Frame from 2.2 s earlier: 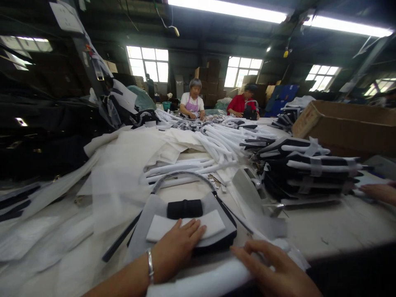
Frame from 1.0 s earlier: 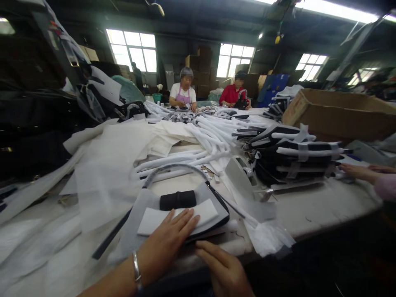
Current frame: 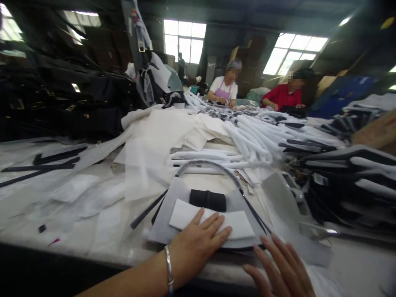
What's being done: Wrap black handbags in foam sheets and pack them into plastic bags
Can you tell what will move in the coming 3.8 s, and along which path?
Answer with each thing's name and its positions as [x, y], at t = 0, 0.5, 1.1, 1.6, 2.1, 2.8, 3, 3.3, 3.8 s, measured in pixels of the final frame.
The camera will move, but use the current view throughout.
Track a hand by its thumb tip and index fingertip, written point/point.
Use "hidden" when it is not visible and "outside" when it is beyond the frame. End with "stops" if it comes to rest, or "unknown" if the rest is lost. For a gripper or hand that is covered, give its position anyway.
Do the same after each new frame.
black handbag with foam wrapping: [208, 213] [207, 212] [209, 213] [206, 213] [208, 210] [205, 209] [205, 209] [204, 208] [202, 204]
white foam tube: hidden hidden hidden hidden hidden [245, 242] [245, 242] [245, 242] [240, 227]
left hand: [221, 244]/[233, 230] [221, 242]/[235, 230] [218, 237]/[238, 229] [220, 250]/[240, 231] [219, 234]/[236, 224] [208, 228]/[231, 222] [206, 228]/[230, 221] [203, 231]/[230, 219] [200, 222]/[224, 206]

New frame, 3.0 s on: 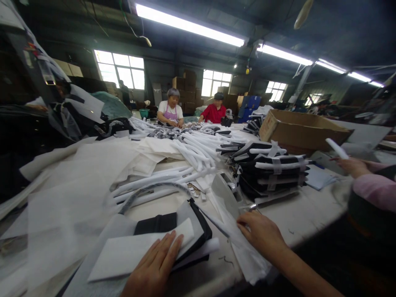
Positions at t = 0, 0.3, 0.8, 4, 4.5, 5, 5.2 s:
white foam tube: [193, 254] [193, 254] [186, 241] hidden hidden hidden hidden
clear tape strip: hidden hidden hidden hidden [177, 197] [178, 188] [180, 202]
left hand: [155, 262]/[180, 239] [153, 268]/[179, 237] [149, 260]/[169, 227] [174, 264]/[183, 250] [173, 268]/[184, 251] [174, 266]/[184, 250] [173, 271]/[184, 251]

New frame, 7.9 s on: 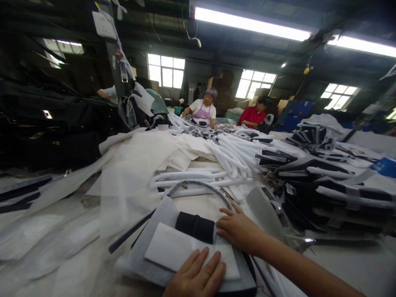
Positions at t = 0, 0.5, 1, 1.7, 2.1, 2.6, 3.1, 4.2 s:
clear tape strip: [222, 238] [221, 235] [224, 244] [223, 221] [223, 214] [226, 245] [228, 256] [228, 256]
left hand: [216, 282]/[225, 267] [215, 284]/[227, 269] [216, 286]/[229, 269] [215, 280]/[226, 266] [215, 281]/[226, 266] [216, 282]/[225, 265] [215, 289]/[230, 274] [215, 292]/[232, 274]
right hand: [218, 231]/[215, 230] [230, 245]/[218, 238] [232, 264]/[220, 249] [226, 208]/[225, 212] [229, 196]/[227, 202] [241, 267]/[227, 262] outside/[228, 292] outside

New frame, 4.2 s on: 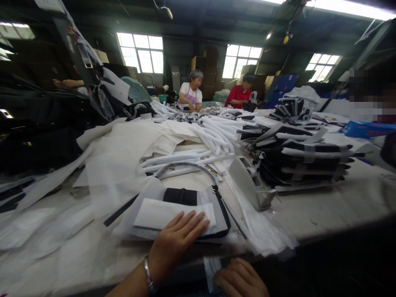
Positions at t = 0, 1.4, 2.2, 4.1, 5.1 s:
left hand: [195, 236]/[209, 222] [200, 238]/[210, 225] [194, 242]/[206, 232] [197, 238]/[205, 228] [196, 235]/[206, 226]
right hand: [229, 286]/[217, 281] [223, 258]/[212, 256] [222, 250]/[214, 248] [224, 263]/[212, 262] [209, 219]/[212, 219]

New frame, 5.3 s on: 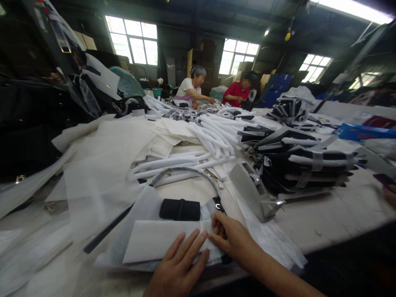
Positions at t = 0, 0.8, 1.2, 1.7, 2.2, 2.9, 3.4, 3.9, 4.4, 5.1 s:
clear tape strip: hidden hidden [279, 200] [284, 209] [294, 239] [210, 240] [211, 240] [209, 233] [208, 236] [210, 240]
left hand: [198, 266]/[209, 253] [205, 271]/[210, 252] [204, 269]/[210, 253] unknown
right hand: [212, 236]/[214, 230] [276, 192]/[274, 193] [286, 186]/[278, 190] [292, 216]/[284, 216] [296, 230]/[293, 229] [213, 247]/[220, 243] [206, 239]/[210, 228] [205, 225]/[215, 208] [207, 239]/[210, 219] [210, 242]/[209, 220]

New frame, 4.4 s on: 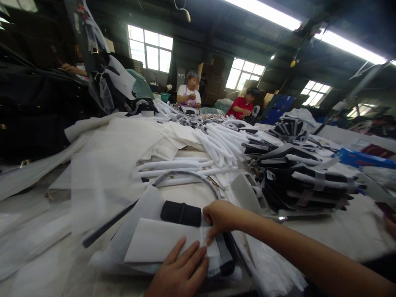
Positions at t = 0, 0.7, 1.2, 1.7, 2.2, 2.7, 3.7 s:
clear tape strip: hidden hidden hidden [279, 216] [285, 234] [293, 269] [209, 250]
left hand: [203, 272]/[209, 260] [201, 273]/[209, 259] [204, 276]/[211, 261] [206, 277]/[211, 260] [202, 277]/[211, 261] [193, 270]/[212, 260] [201, 277]/[208, 259]
right hand: [207, 246]/[210, 226] [210, 250]/[209, 227] [250, 203]/[250, 207] [283, 208]/[277, 206] [292, 239]/[285, 238] [305, 271]/[294, 264] [214, 261]/[217, 256]

